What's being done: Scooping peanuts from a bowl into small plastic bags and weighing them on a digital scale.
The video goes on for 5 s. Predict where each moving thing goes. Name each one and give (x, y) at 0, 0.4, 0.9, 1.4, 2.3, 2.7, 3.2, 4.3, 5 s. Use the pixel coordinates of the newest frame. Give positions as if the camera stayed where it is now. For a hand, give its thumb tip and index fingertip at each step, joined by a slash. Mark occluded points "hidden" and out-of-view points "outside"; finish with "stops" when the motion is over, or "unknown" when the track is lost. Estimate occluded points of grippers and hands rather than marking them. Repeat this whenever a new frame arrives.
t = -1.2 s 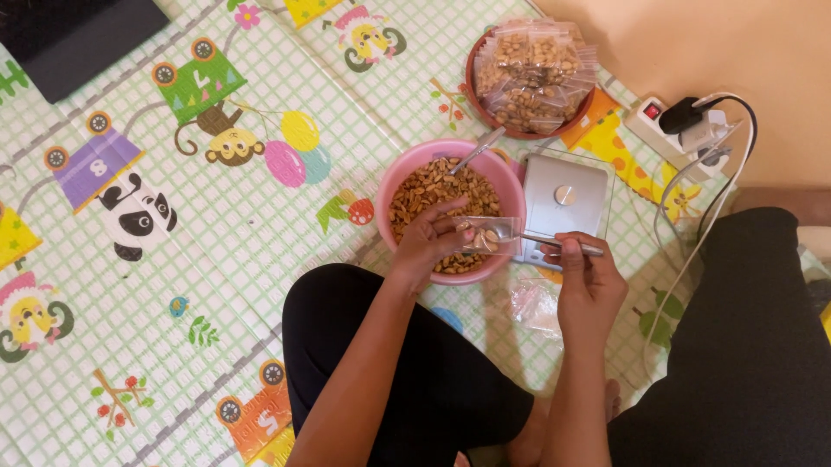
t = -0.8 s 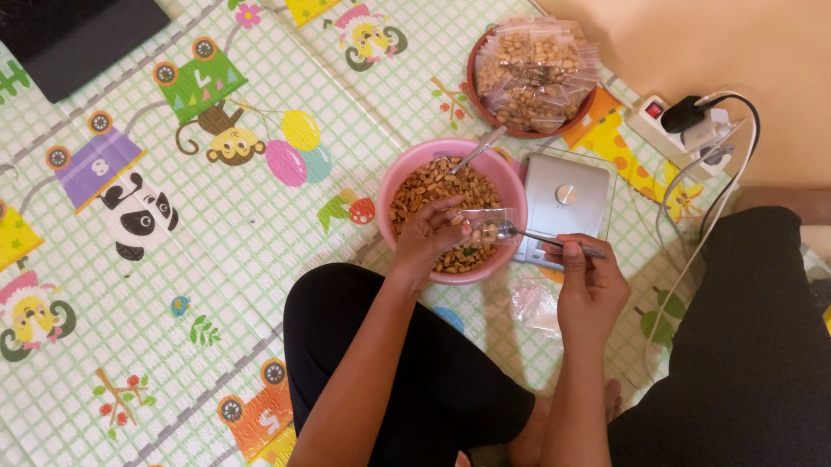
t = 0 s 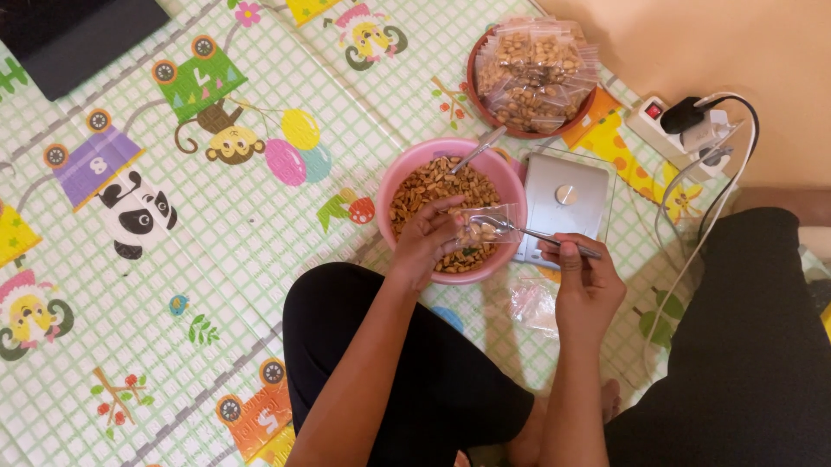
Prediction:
small clear plastic bag with peanuts: (482, 227) (486, 233) (492, 235) (482, 229) (489, 232) (480, 237) (480, 241) (467, 275) (426, 219)
metal spoon: (535, 235) (551, 240) (539, 240) (553, 242) (540, 237) (542, 243) (555, 250) (550, 258) (510, 213)
left hand: (460, 217)/(461, 196) (463, 220)/(463, 198) (473, 231)/(474, 208) (468, 224)/(468, 203) (473, 233)/(473, 222) (471, 234)/(472, 223) (472, 237)/(474, 227) (475, 244)/(475, 260) (399, 194)/(425, 190)
right hand: (571, 242)/(561, 238) (590, 242)/(576, 239) (574, 241)/(560, 239) (591, 243)/(577, 243) (572, 241)/(560, 238) (581, 244)/(568, 242) (593, 247)/(576, 249) (596, 258)/(578, 255) (523, 222)/(524, 213)

